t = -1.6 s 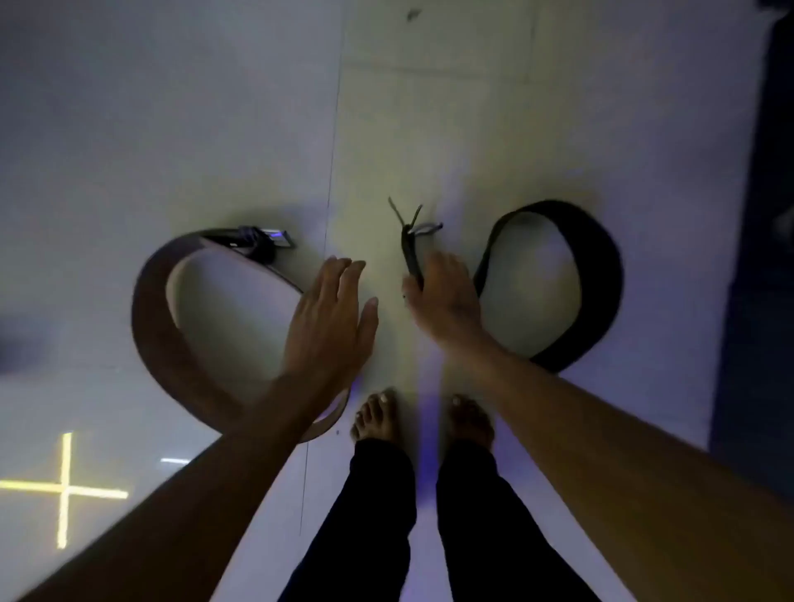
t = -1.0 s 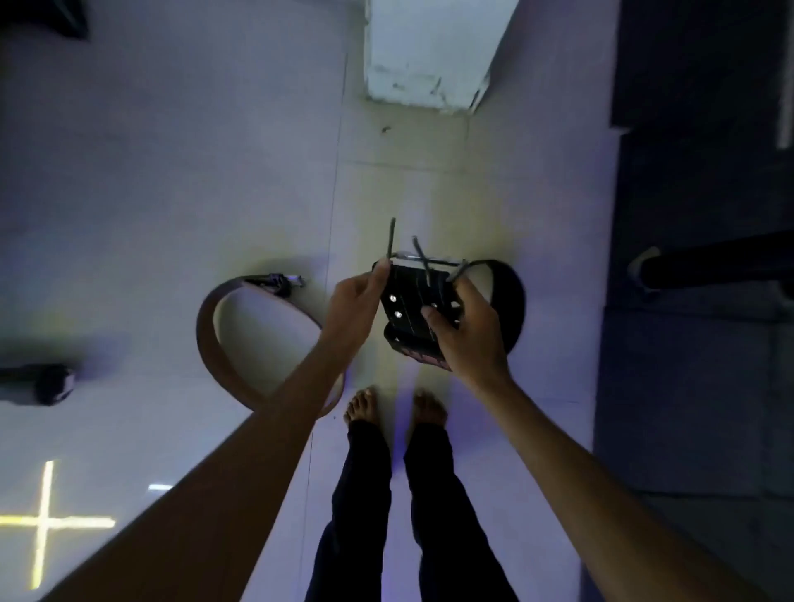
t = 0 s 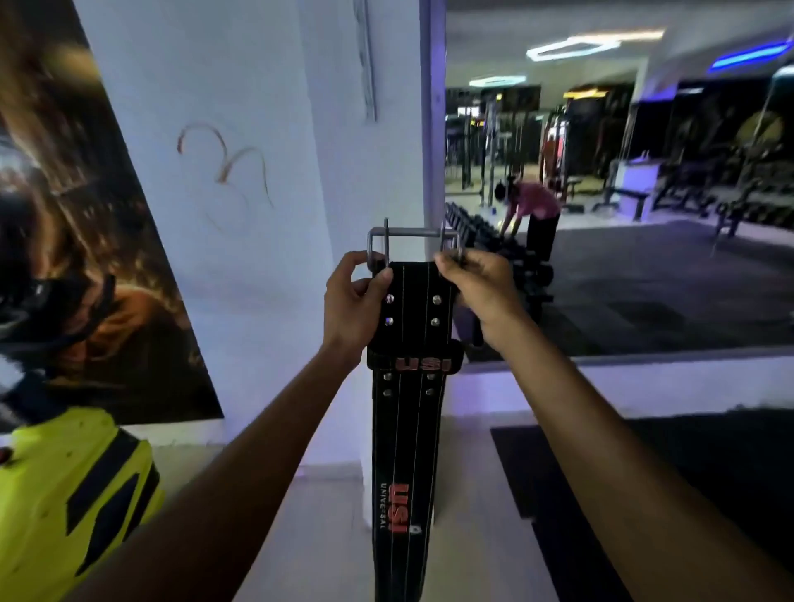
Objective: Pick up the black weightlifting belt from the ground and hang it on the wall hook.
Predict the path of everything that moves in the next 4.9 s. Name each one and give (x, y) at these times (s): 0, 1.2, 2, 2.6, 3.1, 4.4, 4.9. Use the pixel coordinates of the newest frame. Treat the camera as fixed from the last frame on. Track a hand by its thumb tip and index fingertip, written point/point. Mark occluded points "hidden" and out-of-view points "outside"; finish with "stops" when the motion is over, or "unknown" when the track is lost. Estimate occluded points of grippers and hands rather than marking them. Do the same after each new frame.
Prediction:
black USI weightlifting belt: (404, 503) (364, 377) (364, 365) (365, 362) (376, 387) (404, 382) (410, 325)
left hand: (385, 272)/(383, 264) (304, 57)/(300, 55) (301, 61)/(297, 59) (315, 146)/(337, 153) (373, 373)/(373, 366) (356, 127)/(356, 105) (366, 134)/(369, 124)
right hand: (434, 260)/(433, 264) (375, 286)/(382, 283) (401, 79)/(402, 83) (381, 31)/(383, 33) (395, 61)/(398, 58) (422, 111)/(428, 95) (411, 121)/(410, 113)

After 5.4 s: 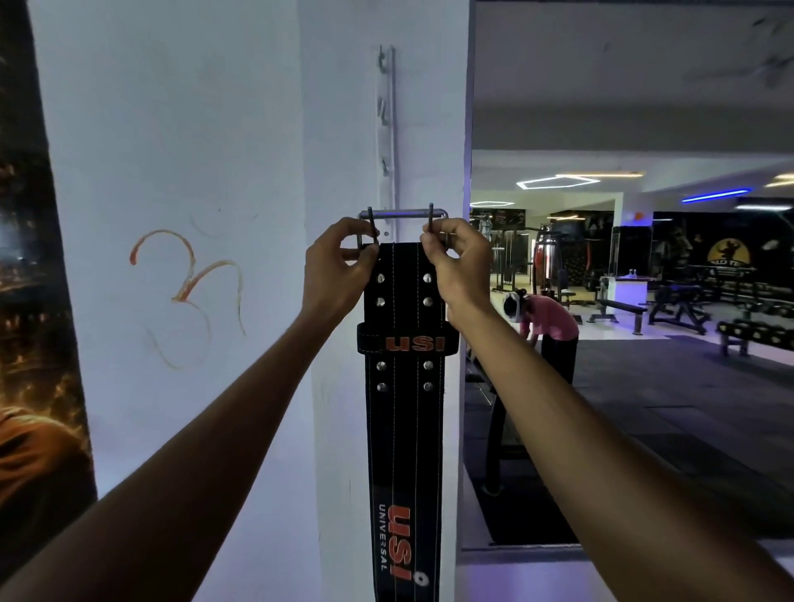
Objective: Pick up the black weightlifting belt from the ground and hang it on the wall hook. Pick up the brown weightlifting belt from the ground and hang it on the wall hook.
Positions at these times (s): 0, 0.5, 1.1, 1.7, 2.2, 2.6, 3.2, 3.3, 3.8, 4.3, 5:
black USI weightlifting belt: (404, 528) (395, 449) (393, 453) (398, 490) stops
left hand: (369, 247)/(374, 236) (362, 231)/(347, 213) (363, 271)/(365, 269) (342, 339)/(344, 332) outside outside outside outside outside outside outside
right hand: (427, 238)/(424, 231) (407, 224)/(421, 213) (407, 264)/(424, 245) (421, 340)/(431, 312) outside outside outside outside outside outside outside

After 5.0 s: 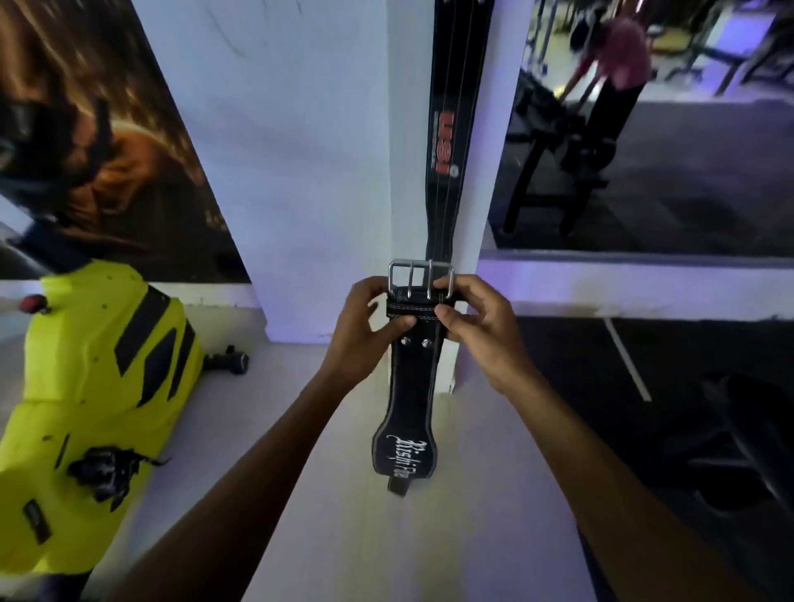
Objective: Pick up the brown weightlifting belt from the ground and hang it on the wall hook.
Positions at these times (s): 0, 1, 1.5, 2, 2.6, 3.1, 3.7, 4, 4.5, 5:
brown and black Rishi Fitness belt: (406, 441) (477, 252) (454, 243) (453, 233) (444, 252) (479, 250) (492, 258) (500, 268) (467, 280) (443, 279)
left hand: (410, 321)/(396, 292) outside outside outside outside (478, 72)/(471, 74) (472, 188)/(467, 190) (468, 239)/(455, 241) outside outside
right hand: (436, 309)/(437, 291) (492, 58)/(505, 61) outside (450, 198)/(466, 197) outside outside outside outside outside outside

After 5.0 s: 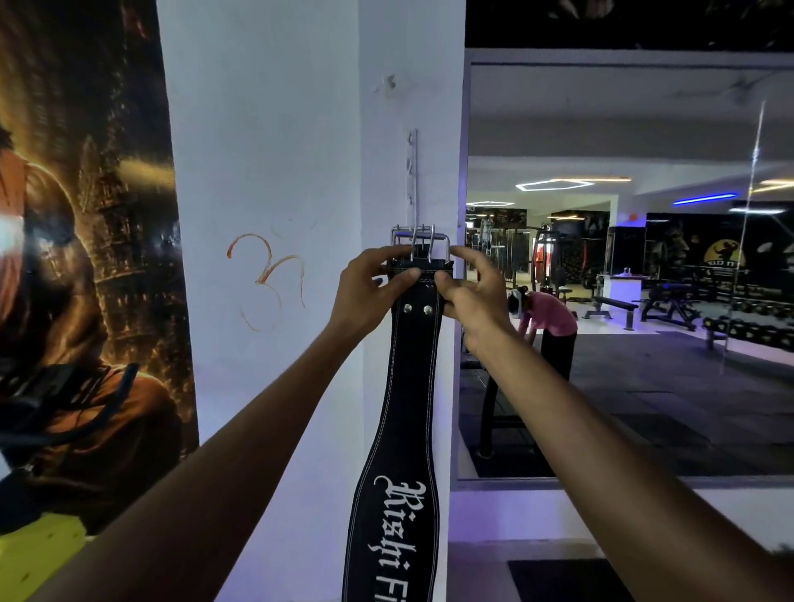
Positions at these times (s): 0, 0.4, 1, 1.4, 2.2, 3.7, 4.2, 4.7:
brown and black Rishi Fitness belt: (393, 540) (407, 536) (436, 517) (454, 494) (416, 390) (415, 324) (413, 328) (410, 334)
left hand: (412, 271)/(408, 250) (401, 278)/(403, 261) (427, 281)/(429, 262) (444, 279)/(447, 260) (412, 248)/(411, 235) (408, 170)/(399, 176) (405, 176)/(401, 184) (399, 209)/(399, 220)
right hand: (437, 276)/(449, 249) (427, 277)/(433, 259) (444, 281)/(446, 266) (465, 277)/(476, 250) (428, 240)/(426, 237) (410, 173)/(420, 169) (410, 177)/(421, 171) (414, 207)/(423, 187)

